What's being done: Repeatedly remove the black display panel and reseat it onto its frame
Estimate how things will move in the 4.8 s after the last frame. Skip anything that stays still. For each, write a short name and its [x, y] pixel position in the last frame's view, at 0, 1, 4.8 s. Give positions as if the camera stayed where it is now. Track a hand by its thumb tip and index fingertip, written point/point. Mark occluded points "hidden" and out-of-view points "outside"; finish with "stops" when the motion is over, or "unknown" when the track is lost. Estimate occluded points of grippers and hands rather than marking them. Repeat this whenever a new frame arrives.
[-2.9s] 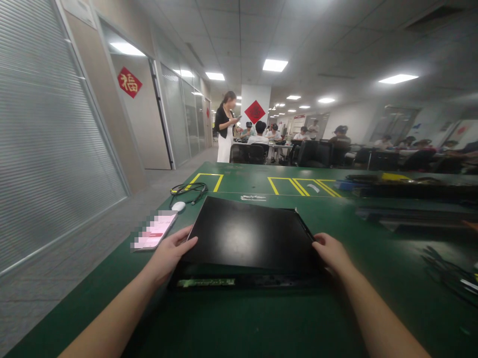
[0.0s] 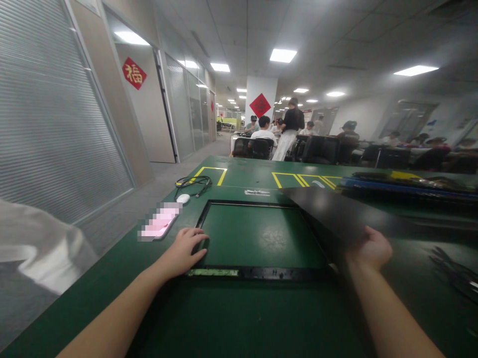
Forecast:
black display panel: hidden [350, 220] [261, 225]
left hand: [206, 250]/[211, 240] [205, 250]/[210, 240] [192, 224]/[198, 213]

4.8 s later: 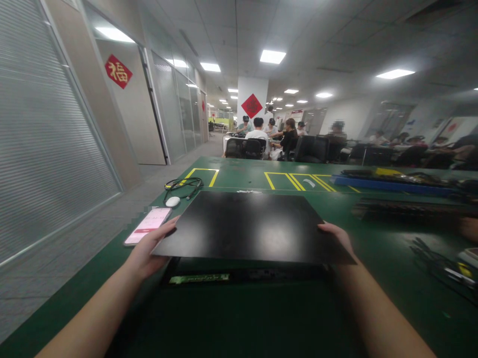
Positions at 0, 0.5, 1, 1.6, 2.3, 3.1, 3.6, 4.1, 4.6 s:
black display panel: [252, 225] [231, 228] [229, 225] [237, 227] [240, 227] [244, 228] stops
left hand: [181, 228]/[187, 215] [158, 224]/[158, 218] [168, 223]/[172, 210] [181, 224]/[185, 211] [188, 227]/[191, 214] [193, 230]/[196, 218] stops

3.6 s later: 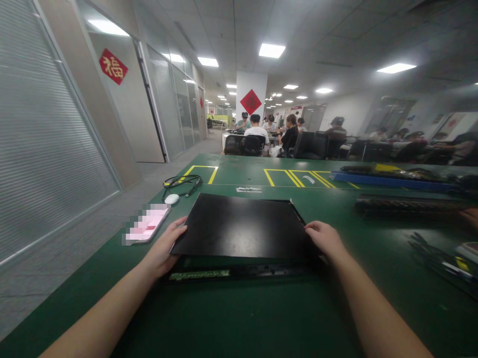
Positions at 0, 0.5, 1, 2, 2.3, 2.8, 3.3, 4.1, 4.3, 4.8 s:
left hand: [190, 229]/[192, 218] [190, 228]/[192, 218] [191, 227]/[192, 217] [191, 228]/[192, 218] [192, 227]/[191, 221] [192, 227]/[191, 220] [190, 226]/[193, 217] [191, 233]/[192, 228] [190, 235]/[191, 229] [189, 237]/[191, 234]

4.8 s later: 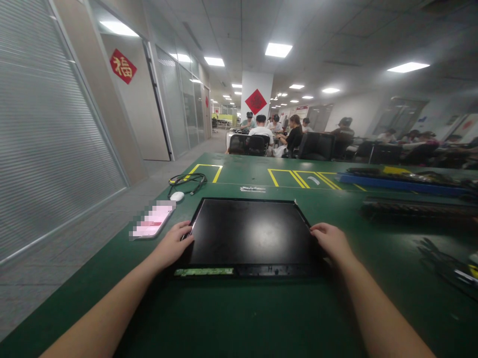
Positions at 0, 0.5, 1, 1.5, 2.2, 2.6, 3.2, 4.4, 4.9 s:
left hand: [194, 234]/[196, 231] [201, 248]/[203, 233] [195, 263]/[207, 239] [197, 263]/[211, 246] [198, 262]/[212, 250] [199, 245]/[202, 235] [191, 240]/[192, 229] [192, 230]/[190, 217] [201, 234]/[193, 215]

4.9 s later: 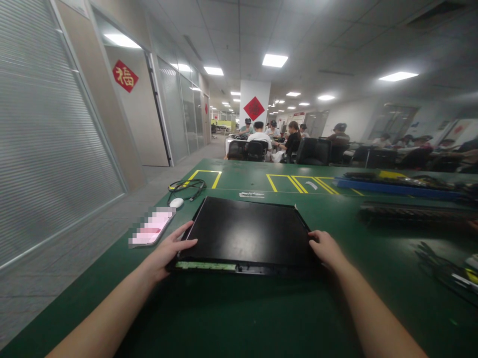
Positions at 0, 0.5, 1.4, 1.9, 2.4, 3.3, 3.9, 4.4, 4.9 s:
black display panel: [250, 232] [250, 231] [250, 231] [250, 229] [251, 226] [249, 221] [248, 216] [258, 224] hidden
left hand: [200, 241]/[193, 222] [200, 238]/[195, 224] [197, 239]/[197, 218] [197, 239]/[198, 216] [195, 237]/[196, 212] [195, 235]/[194, 210] [180, 225]/[185, 208] [192, 230]/[197, 220] [202, 242]/[202, 229]
right hand: [312, 241]/[308, 236] [310, 240]/[307, 236] [312, 240]/[307, 238] [312, 240]/[307, 237] [312, 236]/[311, 231] [310, 234]/[305, 233] [315, 224]/[310, 219] [320, 225]/[315, 226] unknown

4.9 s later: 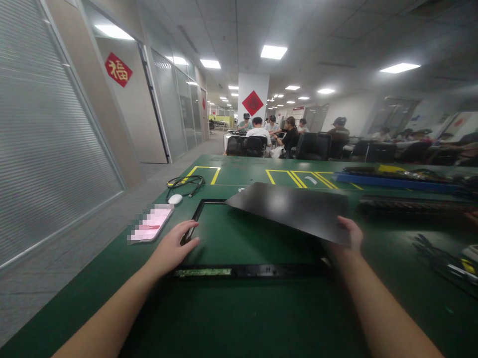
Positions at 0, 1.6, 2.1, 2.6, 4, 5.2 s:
black display panel: hidden [326, 210] [326, 211] hidden [239, 217] [247, 220]
left hand: [201, 237]/[201, 225] [202, 251]/[205, 236] [202, 251]/[205, 237] [202, 248]/[205, 235] [168, 223]/[175, 206] [186, 227]/[194, 210]

